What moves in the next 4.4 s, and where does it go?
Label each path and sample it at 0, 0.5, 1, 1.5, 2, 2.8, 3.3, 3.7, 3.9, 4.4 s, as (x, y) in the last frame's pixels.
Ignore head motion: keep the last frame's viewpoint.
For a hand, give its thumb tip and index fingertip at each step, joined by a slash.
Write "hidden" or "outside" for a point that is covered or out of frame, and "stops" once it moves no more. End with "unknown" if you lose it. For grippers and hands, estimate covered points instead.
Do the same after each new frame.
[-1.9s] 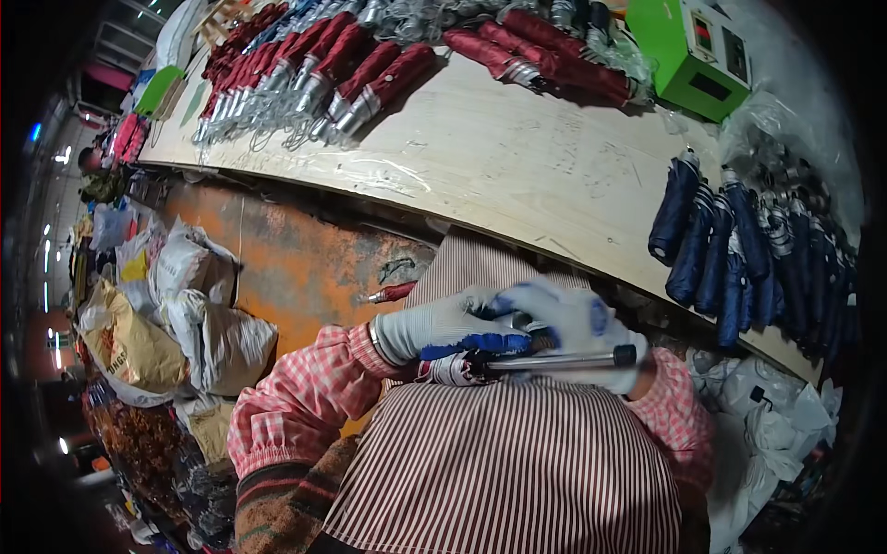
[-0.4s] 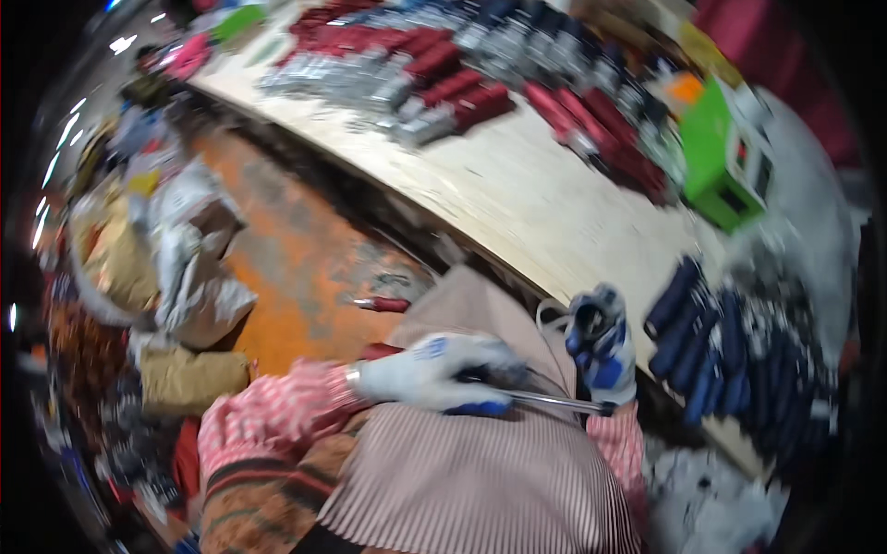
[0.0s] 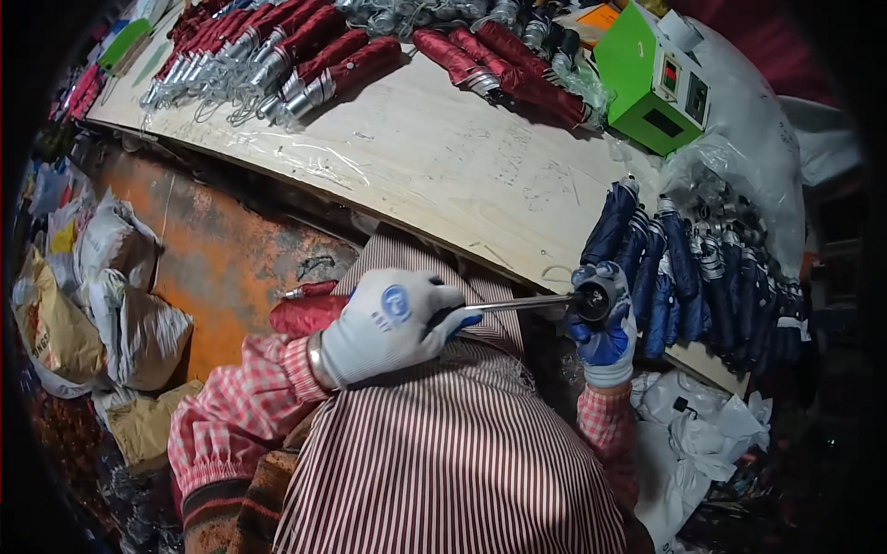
red folding umbrella: (346, 316) (380, 344) (378, 345) (360, 333) (323, 311) (350, 451) (332, 406) (328, 410) (328, 411) (370, 325)
silver umbrella handle: (593, 298) (550, 291) (538, 287) (511, 283) (533, 281) (564, 345) (505, 330) (472, 429) (439, 512) (504, 299)
left hand: (453, 326)/(446, 320) (453, 335)/(445, 348) (461, 334)/(450, 353) (445, 311)/(431, 310) (446, 308)/(431, 302) (453, 346)/(448, 358) (441, 315)/(427, 313) stops
right hand: (617, 317)/(597, 274) (558, 324)/(565, 291) (546, 317)/(541, 292) (540, 285)/(528, 277) (531, 283)/(522, 256) (509, 283)/(519, 249) (523, 319)/(528, 299) (489, 298)/(473, 263) (511, 275)/(514, 270) (534, 317)/(527, 291)

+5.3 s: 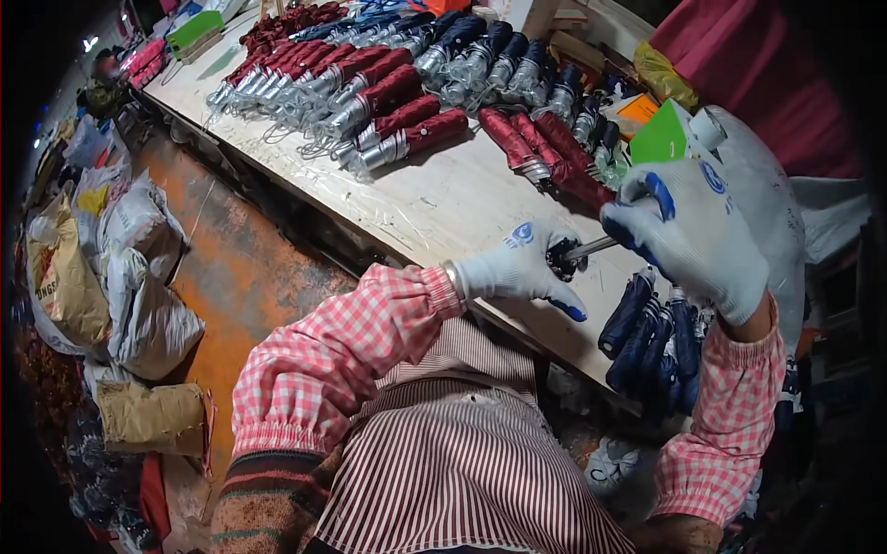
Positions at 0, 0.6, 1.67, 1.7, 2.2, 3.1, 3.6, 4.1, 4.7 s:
red folding umbrella: (560, 258) (550, 259) (305, 62) (308, 59) (319, 56) stops
red folding umbrella: (582, 188) (582, 188) (582, 188) (582, 188) (570, 198) (495, 386) (521, 385) (495, 351) (460, 356)
silver umbrella handle: (626, 229) hidden (294, 63) (299, 58) (341, 44) hidden hidden hidden hidden
left hand: (580, 317)/(564, 286) (547, 268)/(550, 244) (337, 70)/(330, 61) (340, 73)/(333, 65) (457, 248)/(469, 248) (538, 406)/(548, 407) (576, 396)/(581, 397) (550, 352)/(549, 367) (522, 360)/(512, 377)
right hand: (609, 231)/(630, 231) (498, 214)/(500, 190) (557, 232)/(562, 213) (561, 220)/(569, 202) (578, 207)/(587, 185) (605, 406)/(607, 381) (597, 398)/(599, 391) (692, 312)/(702, 315) (691, 310)/(685, 310)

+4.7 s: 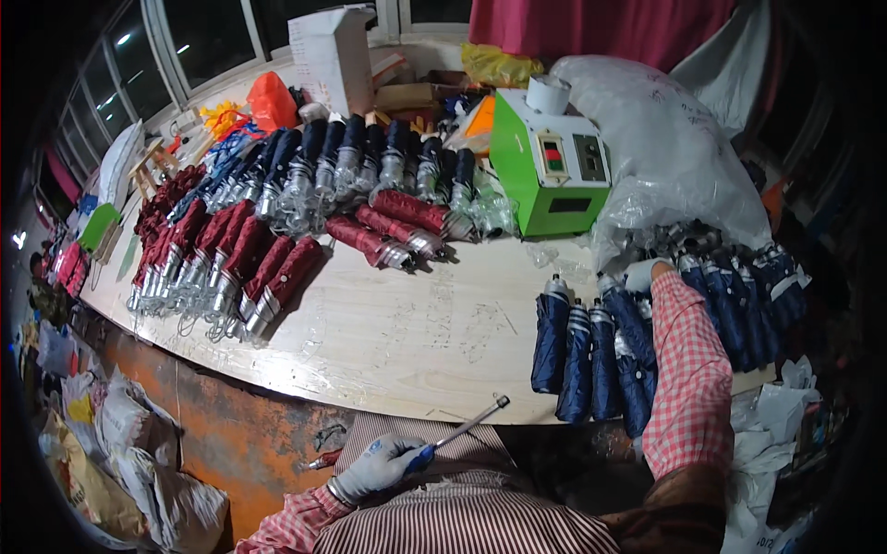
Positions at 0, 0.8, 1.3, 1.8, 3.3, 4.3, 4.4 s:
red folding umbrella: (388, 472) (358, 491) (360, 527) (352, 520) (334, 527) (331, 541) (330, 543)
silver umbrella handle: hidden (597, 382) (491, 510) (446, 459) (364, 481) (366, 466) (367, 464)
left hand: (428, 465)/(429, 481) (452, 463)/(448, 463) (430, 495)/(429, 497) (405, 483)/(404, 491) (378, 482)/(366, 481) (367, 506)/(363, 504) (348, 505)/(346, 502)
right hand: (627, 287)/(624, 288) (629, 376)/(604, 351) (539, 482)/(540, 435) (491, 428)/(483, 417) (379, 452)/(363, 439) (354, 496)/(344, 489) (342, 430)/(349, 417)

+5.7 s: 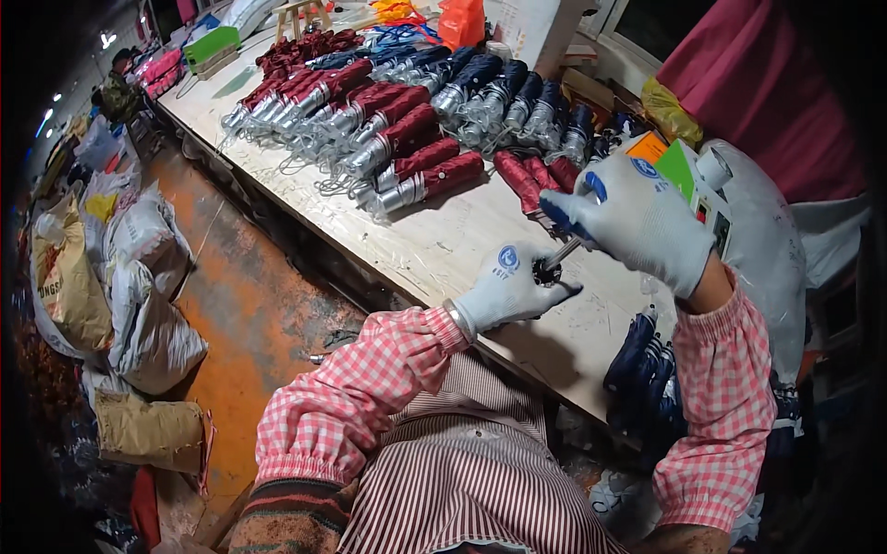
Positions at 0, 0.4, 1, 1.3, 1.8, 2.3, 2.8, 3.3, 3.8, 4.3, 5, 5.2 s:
red folding umbrella: (543, 274) (502, 286) (501, 304) (467, 331) (423, 139) stops
red folding umbrella: (520, 183) (520, 183) (520, 183) (520, 183) (520, 183) (520, 183) (520, 183) (520, 183) (523, 231) (505, 334) (485, 303) (473, 299)
silver umbrella handle: (589, 229) (509, 202) (503, 244) (442, 199) (390, 165) (377, 166) stops
left hand: (568, 304)/(547, 289) (544, 272)/(540, 263) (519, 291)/(513, 266) (468, 292)/(491, 279) (415, 172)/(423, 159) (485, 342)/(486, 299) (548, 398)/(553, 352) (517, 328)/(502, 288) (516, 322)/(500, 280) (539, 415)/(563, 395) (559, 364)/(560, 343) (559, 363)/(559, 343)
right hand: (567, 233)/(580, 223) (491, 224)/(496, 219) (486, 254)/(485, 240) (476, 303)/(468, 261) (644, 364)/(651, 355) (700, 354)/(705, 349) (610, 344)/(646, 325) (595, 278)/(605, 263) (552, 290)/(552, 300) (559, 420)/(552, 426) (716, 356)/(719, 356) (709, 341)/(716, 336)

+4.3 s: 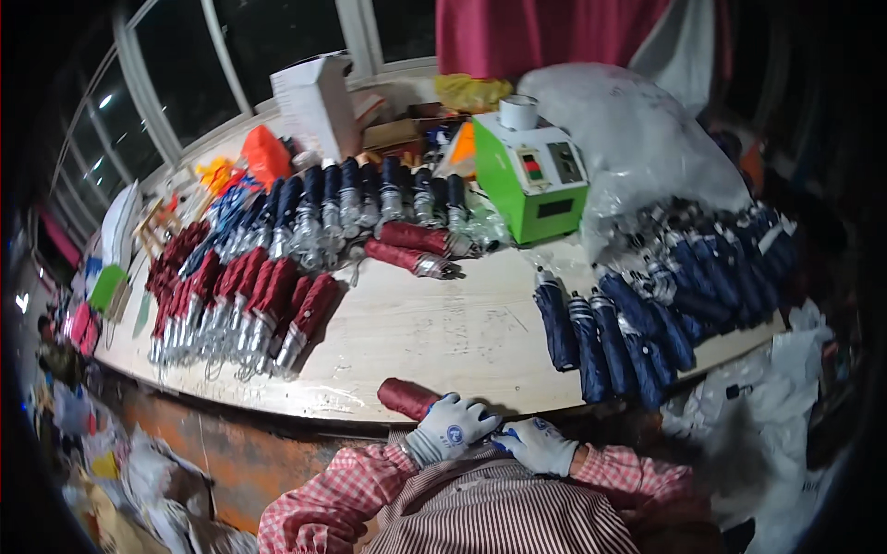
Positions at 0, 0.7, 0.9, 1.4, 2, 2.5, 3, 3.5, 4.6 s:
red folding umbrella: (424, 404) (398, 388) (386, 392) (393, 389) (398, 384) (402, 486) (368, 498) (349, 490) (422, 508)
silver umbrella handle: hidden hidden hidden hidden (696, 269) (552, 430) (530, 432) (498, 440) (489, 436)
left hand: (486, 454)/(495, 425) (478, 400)/(467, 384) (475, 401)/(465, 385) (479, 402)/(471, 384) (482, 389)/(470, 382) (455, 478)/(453, 482) (438, 491)/(435, 482) (423, 483)/(419, 479) (449, 483)/(448, 495)
right hand: (498, 451)/(503, 455) (649, 256)/(654, 252) (635, 249)/(639, 238) (675, 229)/(682, 225) (683, 294)/(690, 245) (547, 456)/(535, 421) (526, 463)/(517, 428) (507, 456)/(499, 428) (495, 453)/(485, 437)

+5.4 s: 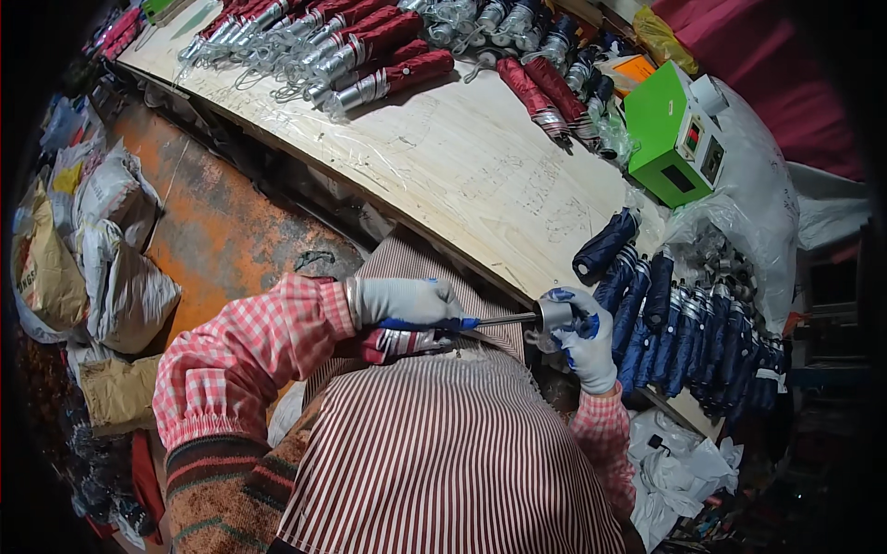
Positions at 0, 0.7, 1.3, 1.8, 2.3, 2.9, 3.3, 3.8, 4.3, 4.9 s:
red folding umbrella: (399, 341) (400, 336) (391, 343) (391, 333) (385, 329) (424, 300) (424, 305) (432, 313) (437, 317) (446, 316)
silver umbrella handle: (554, 314) (548, 311) (544, 312) (541, 315) (532, 262) (553, 214) (572, 257) (572, 257) (580, 262) (572, 267)
left hand: (458, 327)/(447, 338) (456, 321)/(441, 325) (459, 339)/(458, 344) (454, 327)/(434, 329) (453, 305)/(432, 323) (474, 271)/(457, 300) (492, 288)/(470, 308) (495, 303)/(481, 318) (493, 304)/(479, 321) (500, 313)/(482, 328)
right hand: (556, 328)/(552, 303) (545, 330)/(553, 302) (533, 337)/(547, 308) (542, 333)/(543, 305) (569, 328)/(569, 286) (589, 263)/(571, 248) (615, 263)/(615, 245) (609, 274)/(604, 262) (600, 288)/(612, 255) (514, 344)/(529, 291)

